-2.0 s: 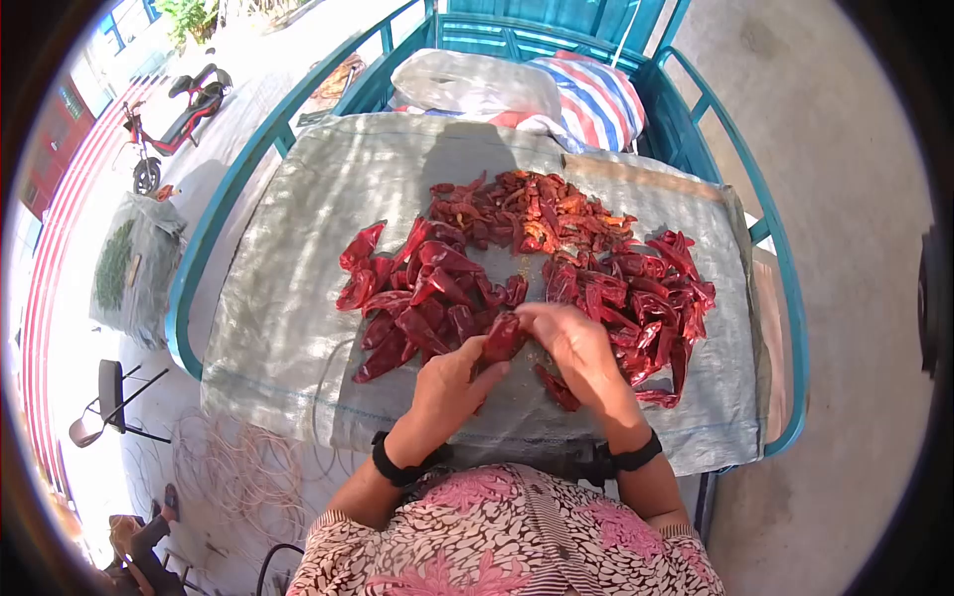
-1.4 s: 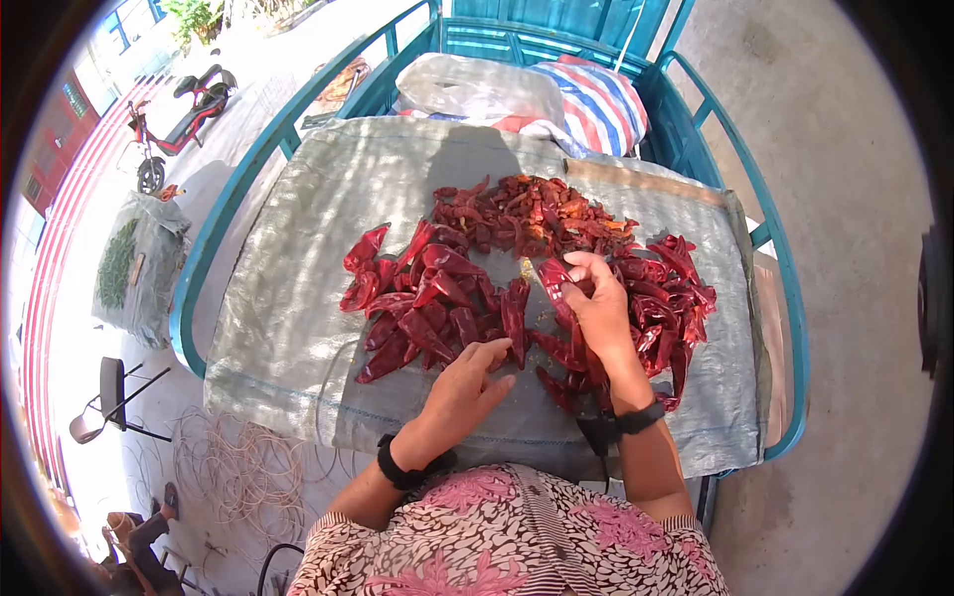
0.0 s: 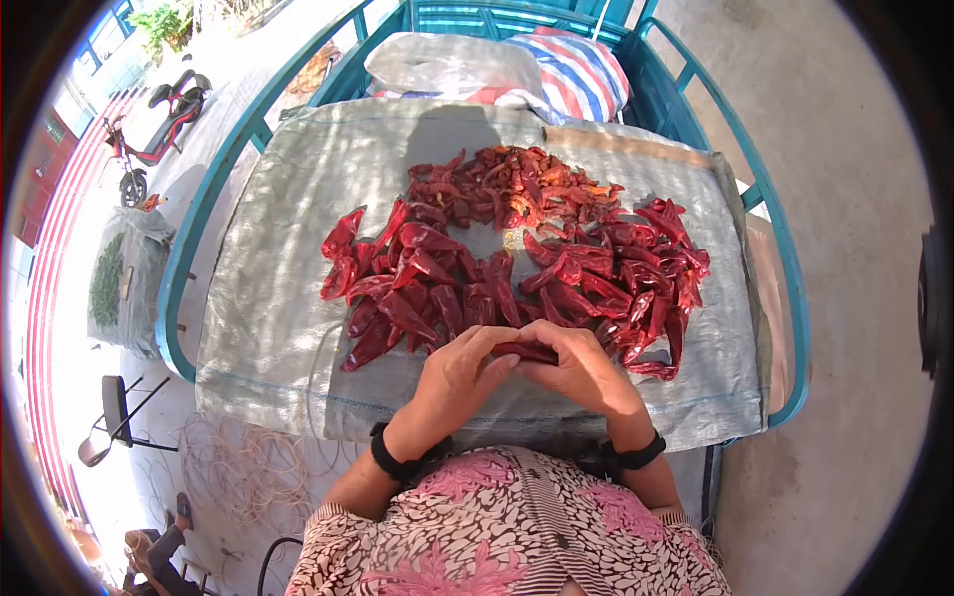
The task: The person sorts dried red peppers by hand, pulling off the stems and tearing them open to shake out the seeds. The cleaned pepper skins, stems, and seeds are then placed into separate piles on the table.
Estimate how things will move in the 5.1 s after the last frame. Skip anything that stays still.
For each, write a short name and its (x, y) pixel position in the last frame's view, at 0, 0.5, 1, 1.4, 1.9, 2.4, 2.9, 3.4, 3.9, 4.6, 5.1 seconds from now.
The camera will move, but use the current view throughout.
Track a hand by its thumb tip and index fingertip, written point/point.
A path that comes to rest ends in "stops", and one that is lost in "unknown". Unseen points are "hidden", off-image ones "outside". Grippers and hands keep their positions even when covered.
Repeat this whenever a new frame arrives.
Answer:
dried red pepper: (525, 353) (495, 334) (502, 357) hidden hidden hidden hidden hidden hidden hidden hidden
dried red pepper: hidden (548, 312) (506, 332) (514, 342) (514, 342) hidden hidden hidden hidden hidden hidden
dried red pepper: hidden hidden (542, 313) (552, 302) (497, 324) (478, 300) (478, 300) hidden hidden hidden hidden
dried red pepper: hidden hidden hidden (555, 286) (564, 292) (507, 353) hidden hidden hidden hidden hidden
dried red pepper: hidden hidden hidden hidden hidden (556, 285) (525, 345) (530, 354) stops
dried red pepper: hidden hidden hidden hidden hidden hidden hidden hidden (549, 258) (500, 280) (502, 269)
left hand: (514, 361)/(513, 329) (501, 362)/(500, 346) (493, 348)/(486, 304) (493, 349)/(482, 301) (471, 327)/(466, 305) (482, 365)/(481, 322) (506, 350)/(501, 306) (512, 328)/(496, 281) (517, 355)/(525, 324) (490, 320)/(487, 306) (504, 338)/(485, 279)
right hand: (520, 368)/(512, 335) (552, 330)/(555, 295) (556, 337)/(556, 309) (575, 322)/(572, 300) (581, 310)/(583, 285) (581, 301)/(580, 289) (558, 330)/(550, 323) (566, 277)/(568, 251) (566, 276)/(565, 256) (531, 267)/(532, 259) (528, 307)/(534, 278)

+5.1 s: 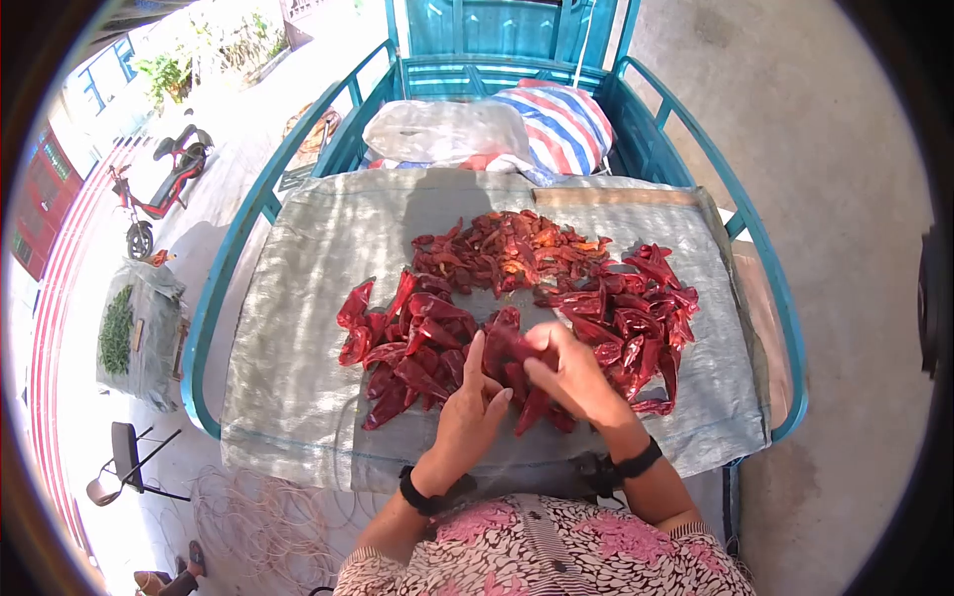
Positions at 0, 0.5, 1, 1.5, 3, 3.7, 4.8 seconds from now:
dried red pepper: (511, 346) (516, 364) hidden hidden hidden hidden hidden
dried red pepper: hidden (578, 303) (539, 362) (555, 378) hidden hidden hidden
dried red pepper: hidden hidden hidden hidden (581, 363) (532, 339) (532, 339)
left hand: (509, 393)/(488, 342) (516, 386)/(501, 347) (518, 406)/(499, 356) (541, 387)/(525, 381) (540, 431)/(525, 411) (541, 423)/(528, 407) (576, 426)/(565, 393)
right hand: (528, 364)/(531, 338) (591, 311)/(586, 284) (564, 349)/(554, 341) (612, 346)/(616, 331) (611, 361)/(610, 347) (579, 405)/(578, 388) (631, 381)/(635, 366)

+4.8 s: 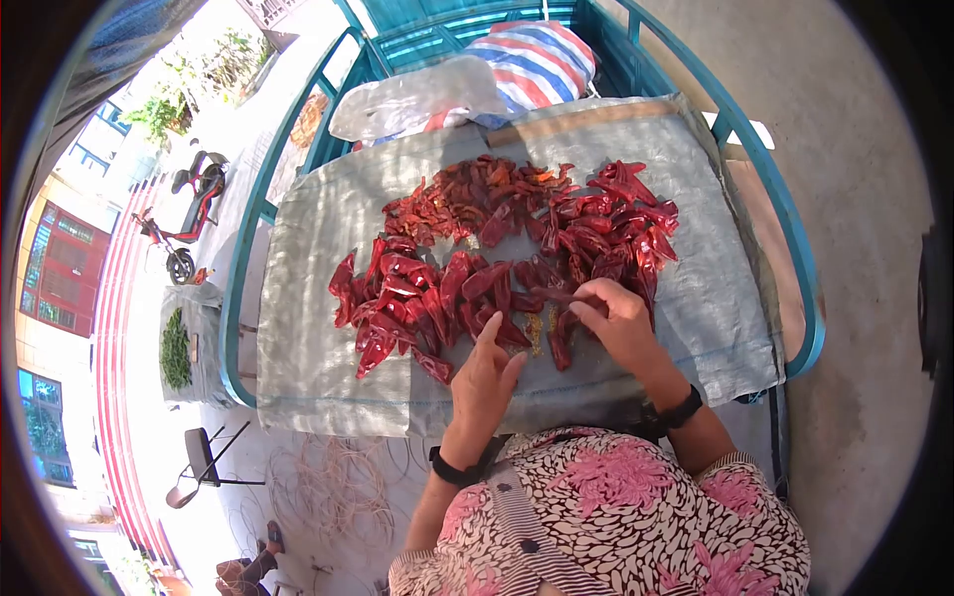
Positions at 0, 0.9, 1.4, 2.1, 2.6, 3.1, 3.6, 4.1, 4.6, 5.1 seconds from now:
dried red pepper: (556, 297) (498, 320) hidden hidden hidden hidden hidden hidden hidden hidden
dried red pepper: hidden (548, 274) (508, 316) hidden hidden hidden hidden hidden hidden hidden
dried red pepper: hidden hidden (576, 299) (544, 350) (526, 304) (529, 308) hidden hidden hidden hidden
dried red pepper: hidden hidden hidden hidden hidden (580, 253) (549, 297) (528, 305) (530, 301) hidden
left hand: (520, 360)/(506, 328) (505, 352)/(496, 324) (499, 348)/(484, 310) (526, 359)/(531, 334) (529, 334)/(518, 303) (539, 335)/(514, 298) (535, 330)/(514, 292) (521, 331)/(511, 320) (516, 328)/(502, 296) (537, 340)/(518, 316)
right hand: (574, 310)/(577, 294) (561, 281)/(562, 270) (571, 308)/(570, 283) (554, 351)/(557, 336) (579, 286)/(577, 276) (588, 276)/(592, 253) (562, 311)/(557, 294) (555, 262)/(549, 247) (547, 246)/(548, 239) (596, 254)/(597, 232)

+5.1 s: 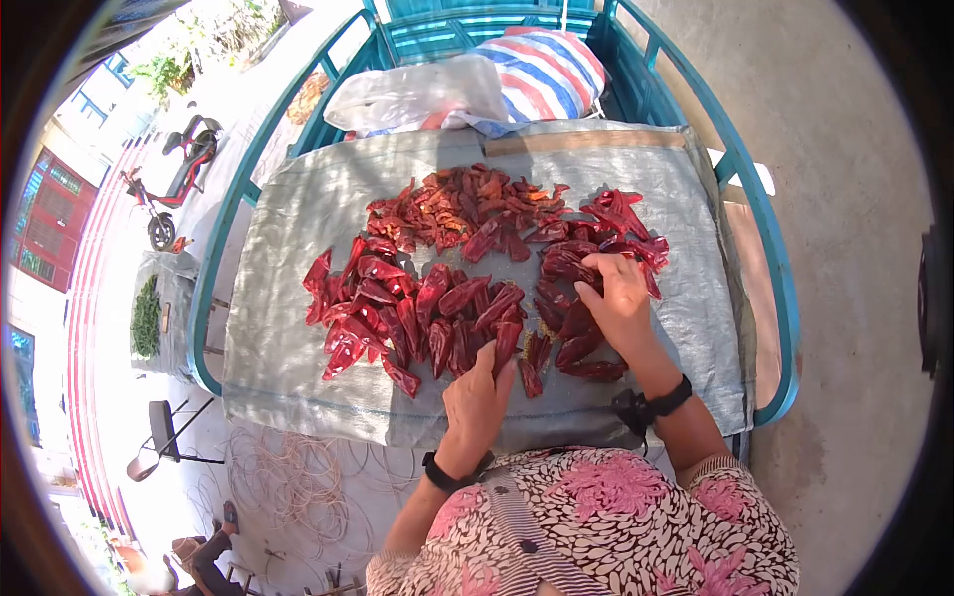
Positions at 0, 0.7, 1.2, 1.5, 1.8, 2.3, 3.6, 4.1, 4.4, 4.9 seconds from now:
dried red pepper: (574, 268) (521, 342) (518, 327) hidden hidden hidden hidden hidden hidden hidden
dried red pepper: hidden hidden (571, 249) (555, 308) (529, 312) hidden hidden hidden hidden hidden
dried red pepper: hidden hidden hidden hidden hidden hidden (585, 310) (579, 347) (524, 317) hidden
left hand: (510, 367)/(493, 341) (512, 348)/(493, 319) (519, 360)/(516, 333) (516, 353)/(510, 326) (524, 342)/(508, 340) (545, 345)/(541, 325) (526, 343)/(509, 307) (557, 369)/(554, 346) (513, 331)/(514, 310) (497, 361)/(500, 342)
right hand: (581, 286)/(585, 265) (547, 361)/(543, 345) (588, 262)/(589, 239) (563, 313)/(560, 294) (564, 256)/(558, 237) (559, 253)/(556, 233) (596, 321)/(585, 300) (585, 351)/(584, 334) (591, 356)/(595, 338) (599, 357)/(600, 343)

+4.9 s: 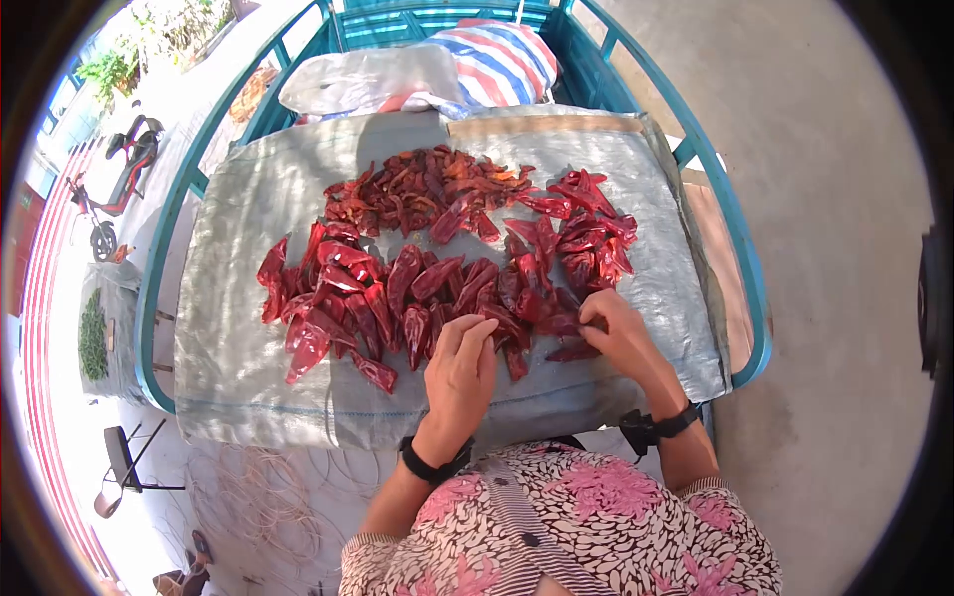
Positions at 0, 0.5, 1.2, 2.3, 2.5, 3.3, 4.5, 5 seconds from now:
dried red pepper: (572, 352) (575, 352) (536, 302) hidden hidden hidden hidden hidden
dried red pepper: hidden hidden (604, 287) (573, 321) (568, 330) hidden hidden hidden
dried red pepper: hidden hidden hidden (585, 264) (586, 299) (573, 319) hidden hidden
dried red pepper: hidden hidden hidden hidden hidden hidden (602, 257) (573, 293)
left hand: (488, 340)/(491, 319) (516, 376)/(525, 363) (531, 339)/(511, 299) (558, 358)/(550, 321) (564, 355)/(556, 319) (571, 355)/(568, 322) (557, 350)/(551, 328) (573, 348)/(563, 324)
right hand: (585, 331)/(586, 316) (596, 361)/(592, 342) (602, 299)/(608, 268) (596, 280)/(594, 265) (603, 302)/(603, 289) (606, 269)/(610, 246) (596, 275)/(601, 251) (578, 294)/(564, 292)

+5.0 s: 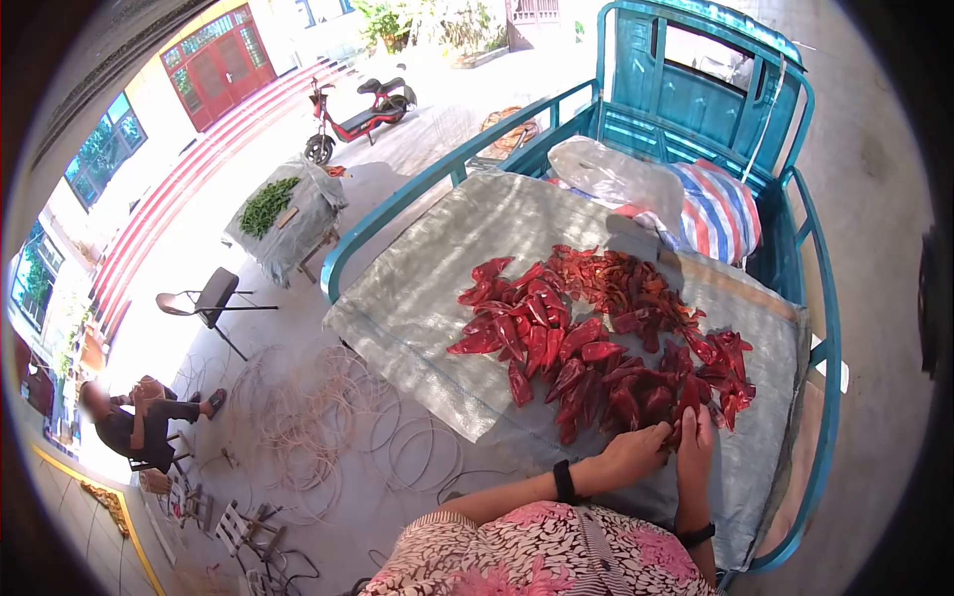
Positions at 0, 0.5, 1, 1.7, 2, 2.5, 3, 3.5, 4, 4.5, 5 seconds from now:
dried red pepper: hidden hidden hidden (726, 395) (680, 413) (653, 367) hidden hidden hidden hidden hidden
dried red pepper: hidden hidden hidden hidden (733, 399) (720, 415) (665, 413) (652, 460) stops
dried red pepper: hidden hidden hidden (743, 385) (743, 385) (743, 385) (743, 385) (741, 381) (682, 401) (686, 387) hidden
dried red pepper: hidden hidden hidden hidden hidden hidden hidden hidden (744, 353) (726, 347) (679, 363)
left hand: (661, 455)/(665, 433) (652, 429)/(679, 398) (672, 416)/(687, 378) (669, 424)/(690, 403) (660, 414)/(678, 397) (656, 370)/(660, 354) (669, 416)/(680, 399) (670, 408)/(679, 402) (668, 406)/(683, 387) (654, 396)/(675, 374) (647, 388)/(660, 356)
right hand: (689, 412)/(680, 408) (673, 420)/(671, 415) (724, 402)/(726, 399) (720, 411)/(728, 402) (701, 412)/(697, 407) (728, 407)/(737, 396) (675, 420)/(675, 418) (742, 399)/(746, 379) (686, 409)/(687, 397) (732, 361)/(742, 350) (714, 359)/(718, 345)

